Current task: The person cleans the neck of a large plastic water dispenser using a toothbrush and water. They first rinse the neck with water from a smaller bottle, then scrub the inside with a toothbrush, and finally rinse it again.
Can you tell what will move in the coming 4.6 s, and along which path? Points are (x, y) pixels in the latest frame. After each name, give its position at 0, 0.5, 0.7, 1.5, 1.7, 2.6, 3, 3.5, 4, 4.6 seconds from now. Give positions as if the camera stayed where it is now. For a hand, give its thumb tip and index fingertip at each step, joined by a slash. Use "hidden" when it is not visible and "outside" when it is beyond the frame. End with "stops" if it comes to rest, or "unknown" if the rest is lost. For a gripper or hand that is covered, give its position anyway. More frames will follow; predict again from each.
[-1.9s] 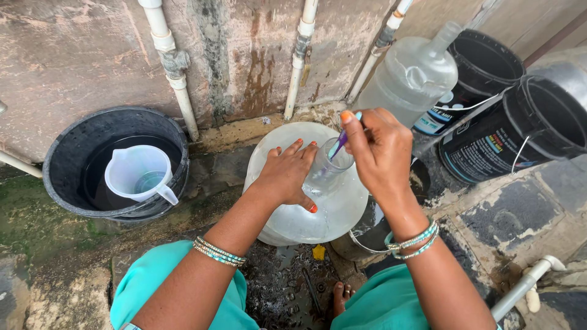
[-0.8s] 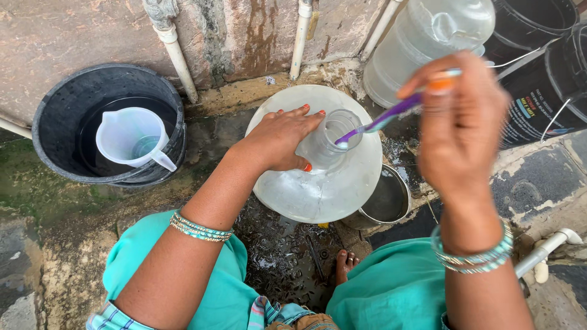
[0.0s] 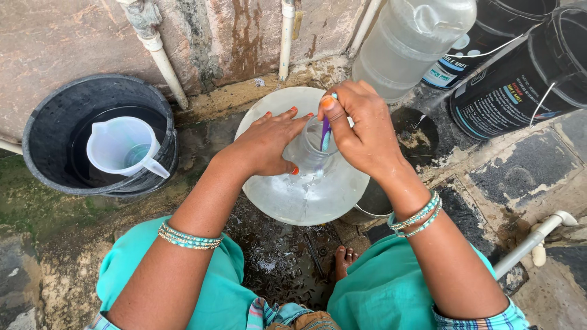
purple and teal toothbrush: (326, 136) (325, 131) (320, 132) (320, 133) (319, 127) (328, 123) (320, 129) (348, 128) (362, 140) (347, 146)
large translucent plastic water jug: (305, 159) (302, 159) (298, 154) (300, 159) (298, 158) (294, 154) (292, 154) (292, 155) (293, 159) (293, 161)
left hand: (294, 177)/(312, 113) (293, 177)/(307, 109) (296, 171)/(307, 102) (318, 169)/(327, 109) (317, 170)/(326, 116) (298, 168)/(316, 113) (297, 166)/(311, 111) (296, 168)/(313, 115) (296, 174)/(314, 122) (301, 178)/(314, 129)
right hand: (326, 98)/(330, 115) (327, 90)/(327, 107) (318, 101)/(321, 116) (327, 97)/(327, 111) (334, 98)/(327, 101) (338, 82)/(333, 101) (329, 99)/(326, 112) (375, 99)/(360, 117) (394, 109)/(374, 127) (365, 123)/(355, 137)

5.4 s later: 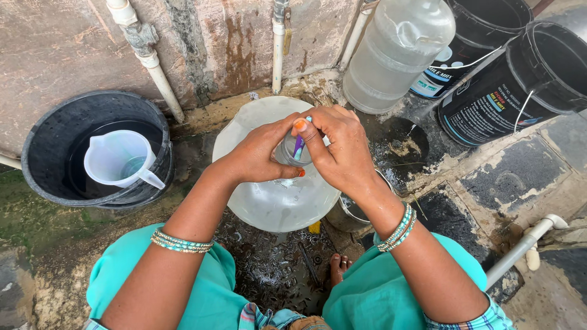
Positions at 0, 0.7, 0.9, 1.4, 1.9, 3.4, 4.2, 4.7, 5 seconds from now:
purple and teal toothbrush: (299, 149) (305, 144) (314, 136) (311, 147) (332, 138) (321, 140) (316, 147) (348, 145) (319, 151)
large translucent plastic water jug: (279, 167) (282, 166) (284, 166) (284, 167) (286, 166) (294, 166) stops
left hand: (298, 176)/(305, 114) (304, 176)/(315, 119) (299, 177)/(316, 131) (299, 177)/(314, 132) (299, 174)/(319, 132) (303, 175)/(327, 128) (300, 176)/(331, 136) (306, 177)/(338, 142) (307, 177)/(328, 146)
right hand: (299, 125)/(302, 133) (309, 114)/(311, 128) (324, 100)/(321, 117) (313, 116)/(316, 130) (354, 107)/(348, 128) (337, 105)/(325, 122) (326, 118)/(320, 129) (361, 111)/(352, 130) (320, 126)/(321, 137)

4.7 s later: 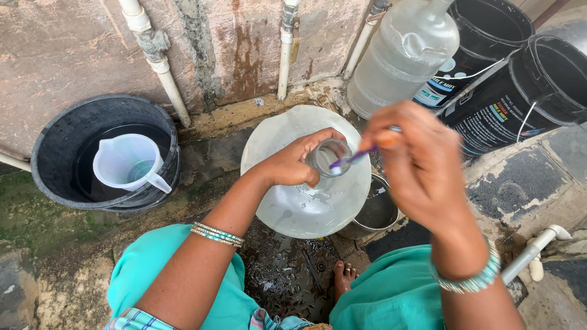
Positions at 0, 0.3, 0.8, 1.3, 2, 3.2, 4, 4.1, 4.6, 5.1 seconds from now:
purple and teal toothbrush: (360, 153) (327, 158) (325, 158) (359, 156) (323, 143) (322, 147) (381, 131) (355, 132) (352, 128) (363, 132)
left hand: (312, 183)/(344, 149) (313, 184)/(334, 153) (308, 184)/(333, 147) (302, 184)/(335, 152) (333, 168)/(315, 120) (317, 180)/(329, 125) (325, 178)/(337, 131) (327, 179)/(338, 130) (326, 177)/(335, 130) (326, 173)/(331, 133)
right hand: (374, 120)/(364, 138) (329, 133)/(329, 144) (330, 134)/(328, 140) (375, 136)/(367, 150) (323, 125)/(324, 128) (330, 111)/(332, 119) (409, 106)/(401, 118) (374, 102)/(383, 130) (371, 102)/(380, 122) (386, 108)/(385, 127)

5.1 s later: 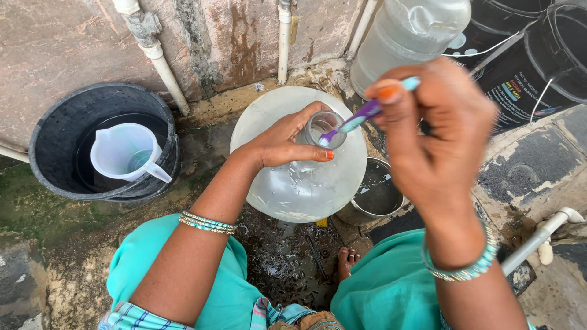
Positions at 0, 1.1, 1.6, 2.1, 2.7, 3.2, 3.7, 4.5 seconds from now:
purple and teal toothbrush: (363, 115) (395, 116) (341, 132) (324, 140) (331, 149) (318, 132) (315, 145) (372, 130)
large translucent plastic water jug: (300, 156) (306, 156) (306, 158) (300, 162) (305, 167) (295, 158) (300, 163) (305, 162)
left hand: (328, 159)/(333, 118) (344, 157)/(350, 125) (342, 158)/(347, 116) (326, 166)/(338, 115) (331, 179)/(341, 133) (314, 153)/(329, 116) (305, 158)/(321, 137) (314, 159)/(335, 137)
right hand: (388, 88)/(387, 109) (435, 75)/(413, 102) (348, 91)/(347, 113) (325, 108)/(328, 125) (328, 109)/(330, 125) (336, 102)/(324, 116) (310, 122)/(311, 125) (405, 94)/(387, 114)

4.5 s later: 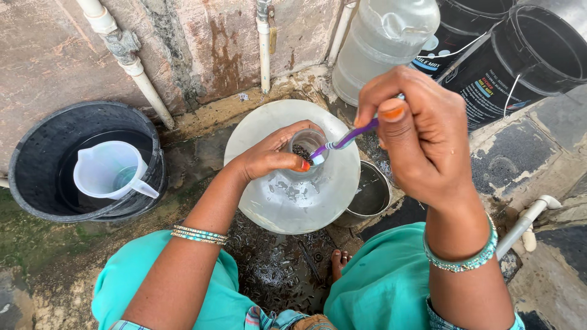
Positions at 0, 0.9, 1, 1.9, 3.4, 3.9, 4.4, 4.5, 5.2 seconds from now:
purple and teal toothbrush: (352, 135) (294, 143) (300, 139) (324, 139) (298, 158) (300, 155) (327, 153) (303, 158) (297, 143)
large translucent plastic water jug: (293, 168) (273, 172) (271, 171) (277, 171) (277, 175) (278, 176) (279, 176) (279, 177) (281, 182)
left hand: (301, 165)/(320, 142) (299, 175)/(305, 120) (300, 165)/(302, 126) (301, 168)/(313, 142) (293, 175)/(304, 149) (294, 178)/(308, 149) (294, 182)/(313, 155) (297, 180)/(304, 158) (293, 192)/(306, 172)
right hand: (379, 98)/(364, 118) (291, 118)/(294, 132) (303, 104)/(301, 118) (348, 107)/(341, 129) (288, 129)/(296, 144) (300, 125)/(303, 143) (342, 121)/(337, 140) (300, 125)/(303, 141) (274, 146)/(288, 145)

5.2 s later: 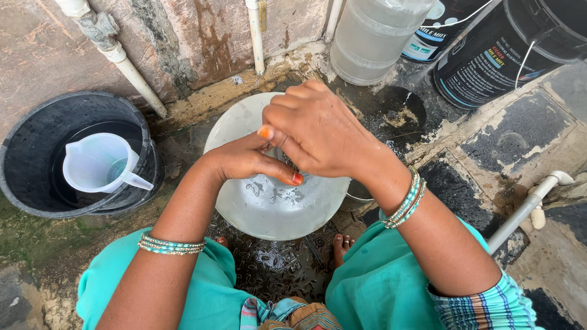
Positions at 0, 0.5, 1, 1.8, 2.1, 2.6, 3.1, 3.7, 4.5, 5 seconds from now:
purple and teal toothbrush: (288, 128) (286, 119) (303, 127) (297, 103) (300, 131) (281, 136) (294, 129) (319, 125) (331, 126) (326, 129)
large translucent plastic water jug: (277, 169) (268, 160) (274, 159) (269, 153) (271, 161) (276, 162) (274, 156) (283, 152) stops
left hand: (289, 179)/(303, 157) (285, 158)/(301, 117) (297, 158)/(312, 130) (295, 148)/(283, 103) (291, 179)/(307, 120) (283, 180)/(292, 156) (287, 175)/(306, 122) (315, 169)/(319, 121) (314, 158)/(313, 112) (314, 159)/(308, 103)
right hand: (265, 133)/(280, 131) (302, 82)/(288, 99) (322, 87)/(308, 108) (324, 66)/(306, 84) (307, 94)/(302, 118) (286, 144)/(290, 139) (309, 93)/(298, 114) (334, 93)/(320, 104) (366, 111)/(357, 116) (345, 110)/(346, 110)

